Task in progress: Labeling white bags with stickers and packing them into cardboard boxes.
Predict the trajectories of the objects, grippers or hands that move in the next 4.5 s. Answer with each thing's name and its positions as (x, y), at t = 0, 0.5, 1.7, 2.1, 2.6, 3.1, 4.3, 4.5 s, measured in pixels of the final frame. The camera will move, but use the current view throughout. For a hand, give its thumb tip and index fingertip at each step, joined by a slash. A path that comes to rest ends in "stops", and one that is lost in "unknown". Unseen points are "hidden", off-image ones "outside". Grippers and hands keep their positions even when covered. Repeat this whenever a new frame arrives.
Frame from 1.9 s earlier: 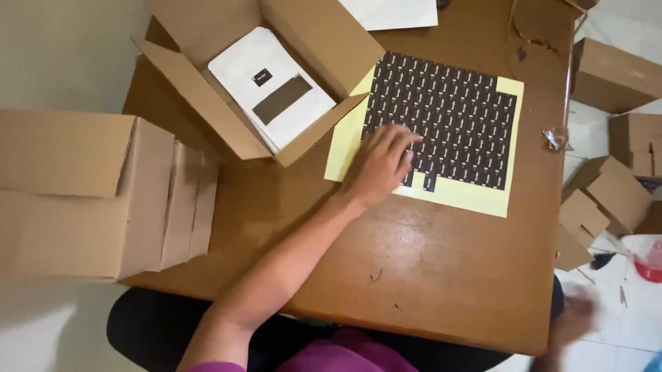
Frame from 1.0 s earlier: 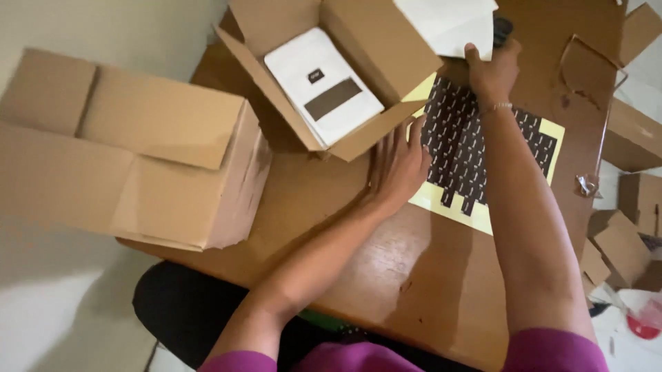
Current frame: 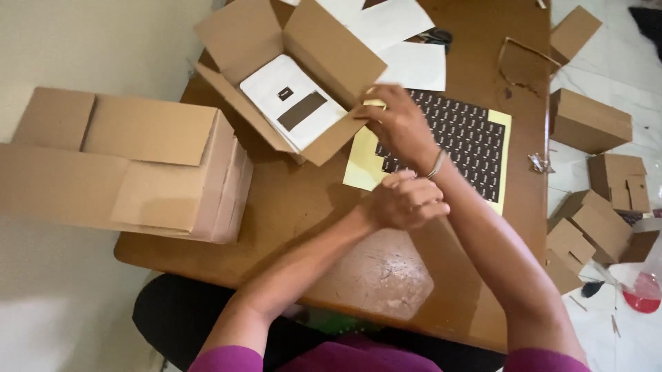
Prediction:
open cardboard box: (292, 91) (414, 153) (396, 167) (408, 166) (404, 169) (406, 167) (386, 163) (375, 156)
stack of labeled white bags: (292, 102) (292, 102) (400, 178) (423, 184) (402, 179) (443, 189) (451, 143) (451, 143)
left hand: (437, 202)/(443, 204) (514, 285)/(530, 287) (392, 206)/(398, 140) (412, 211)/(448, 197) (401, 193)/(402, 143) (421, 201)/(449, 172) (359, 225)/(318, 185) (344, 200)/(301, 173)
right hand: (361, 119)/(355, 115) (503, 134)/(503, 134) (523, 195)/(516, 146) (517, 187)/(522, 148) (518, 188)/(516, 150) (519, 181)/(514, 150) (513, 206)/(438, 193) (500, 232)/(431, 192)

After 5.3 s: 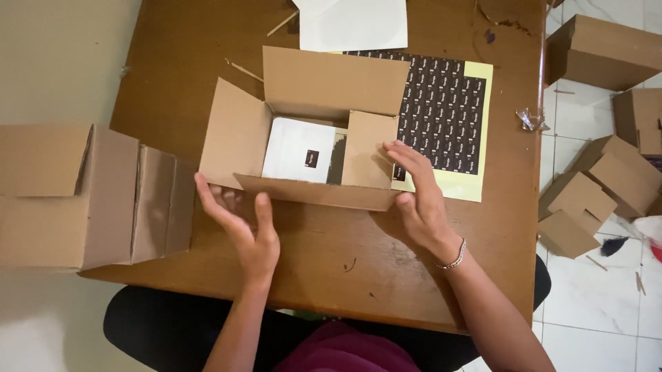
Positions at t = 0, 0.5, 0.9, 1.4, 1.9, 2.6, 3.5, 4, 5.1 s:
open cardboard box: (308, 136) (309, 135) (312, 133) (315, 129) (324, 140) (336, 139) (326, 124) (322, 123) (247, 79)
left hand: (266, 191)/(198, 175) (259, 181)/(195, 163) (266, 161)/(182, 144) (254, 183)/(210, 161) (320, 232)/(311, 212) (342, 221)/(320, 203) (330, 215)/(329, 203) (321, 208)/(321, 200) (429, 41)/(390, 3)
right hand: (403, 202)/(388, 152) (371, 190)/(377, 155) (382, 196)/(367, 157) (376, 183)/(392, 137) (388, 179)/(409, 133) (414, 160)/(408, 160) (399, 168)/(400, 167) (448, 143)/(442, 144) (525, 130)/(562, 111)

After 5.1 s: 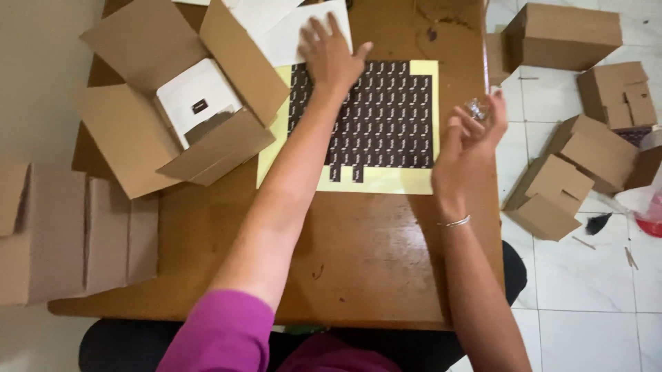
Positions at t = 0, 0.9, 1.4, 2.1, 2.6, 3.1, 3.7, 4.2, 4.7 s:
white bag with window and sticker: (305, 34) (478, 87) (482, 75) (472, 77) (524, 90) (554, 102) (352, 141) (314, 167) (299, 200)
white bag with window and sticker: (259, 17) (259, 17) outside (361, 0) (383, 19) (326, 65) (317, 66) stops
left hand: (371, 43)/(327, 11) (397, 121)/(398, 116) (302, 24)/(290, 9) (332, 14)/outside (328, 29)/outside (373, 109)/(369, 121) (331, 139)/(335, 143) (303, 152)/(314, 153) (304, 153)/(304, 162)
right hand: (458, 117)/(488, 94) (427, 120)/(432, 108) (424, 119)/(426, 112) (420, 122)/(427, 113) (456, 122)/(456, 119) (470, 131)/(479, 124) (385, 148)/(373, 136) (367, 151)/(362, 147) (349, 154)/(350, 162)

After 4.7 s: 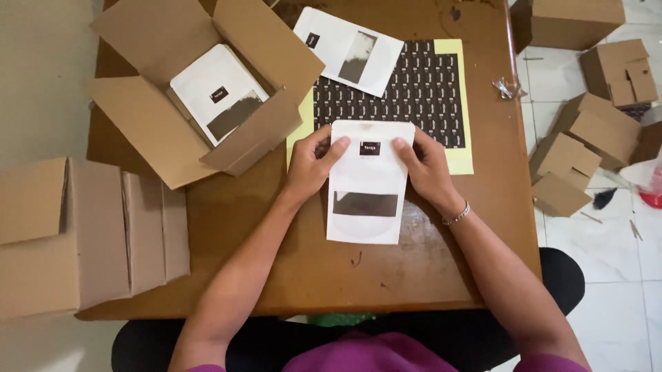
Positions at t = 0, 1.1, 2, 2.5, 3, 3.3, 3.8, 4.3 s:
white bag with window and sticker: (368, 182) (439, 153) (438, 187) (419, 201) (420, 205) (417, 203) stops
left hand: (343, 138)/(341, 149) (406, 158)/(424, 141) (412, 183)/(432, 170) (408, 189)/(413, 156) (408, 192)/(415, 157) (408, 191)/(419, 156) (406, 188)/(413, 155) (405, 186)/(404, 170)
right hand: (394, 137)/(393, 146) (470, 184)/(437, 163) (524, 169)/(540, 116) (435, 222)/(436, 195) (416, 242)/(423, 186) (435, 206)/(445, 183) (439, 193)/(463, 161) (435, 194)/(454, 163)

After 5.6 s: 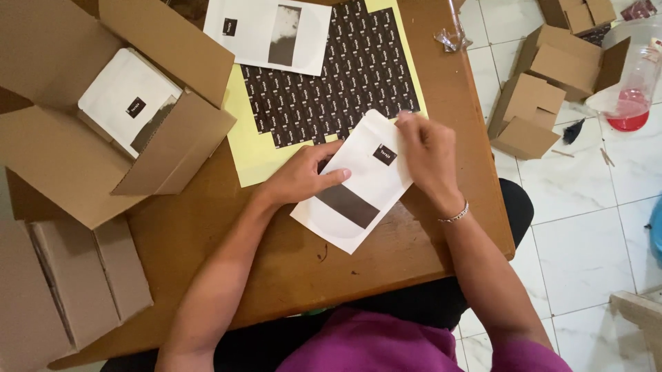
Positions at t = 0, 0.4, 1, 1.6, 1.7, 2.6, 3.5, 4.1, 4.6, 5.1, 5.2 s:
white bag with window and sticker: (358, 182) (362, 176) (338, 134) (340, 136) (335, 132) (334, 134) (339, 143) (349, 171) (346, 173) (339, 155) (292, 183)
left hand: (351, 171)/(356, 160) (346, 168)/(354, 152) (321, 140)/(325, 141) (310, 127)/(331, 146) (317, 119)/(334, 131) (307, 117)/(333, 133) (309, 120)/(300, 146) (313, 134)/(316, 167) (313, 133)/(323, 165) (296, 111)/(307, 101) (251, 146)/(289, 120)
right hand: (401, 122)/(398, 134) (400, 120)/(407, 104) (332, 195)/(332, 131) (324, 215)/(314, 148) (348, 154)/(357, 98) (326, 187)/(317, 141) (344, 124)/(340, 83) (366, 121)/(359, 120) (368, 124)/(374, 147) (406, 109)/(359, 126) (360, 150)/(334, 109)

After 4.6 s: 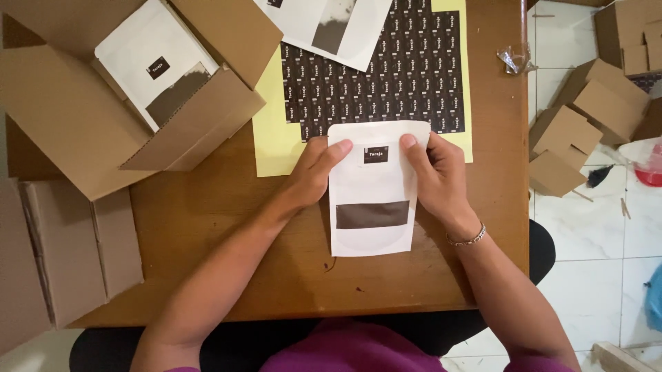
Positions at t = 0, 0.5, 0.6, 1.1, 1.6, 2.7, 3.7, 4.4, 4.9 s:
white bag with window and sticker: (375, 188) (371, 166) (315, 187) (365, 135) (384, 113) (381, 141) (387, 151) (341, 79) (350, 90)
left hand: (351, 139)/(353, 174) (336, 110)/(347, 99) (277, 137)/(325, 118) (298, 104)/(337, 92) (346, 121)/(356, 115) (357, 138)/(369, 147) (364, 145)/(370, 118) (322, 104)/(326, 76) (324, 117)/(318, 86)
right hand: (409, 139)/(409, 164) (459, 133)/(401, 140) (409, 177)/(382, 119) (386, 164)/(398, 128) (366, 185)/(439, 138) (399, 135)/(426, 77) (348, 193)/(350, 125) (350, 180)/(383, 112) (398, 133)/(410, 95)

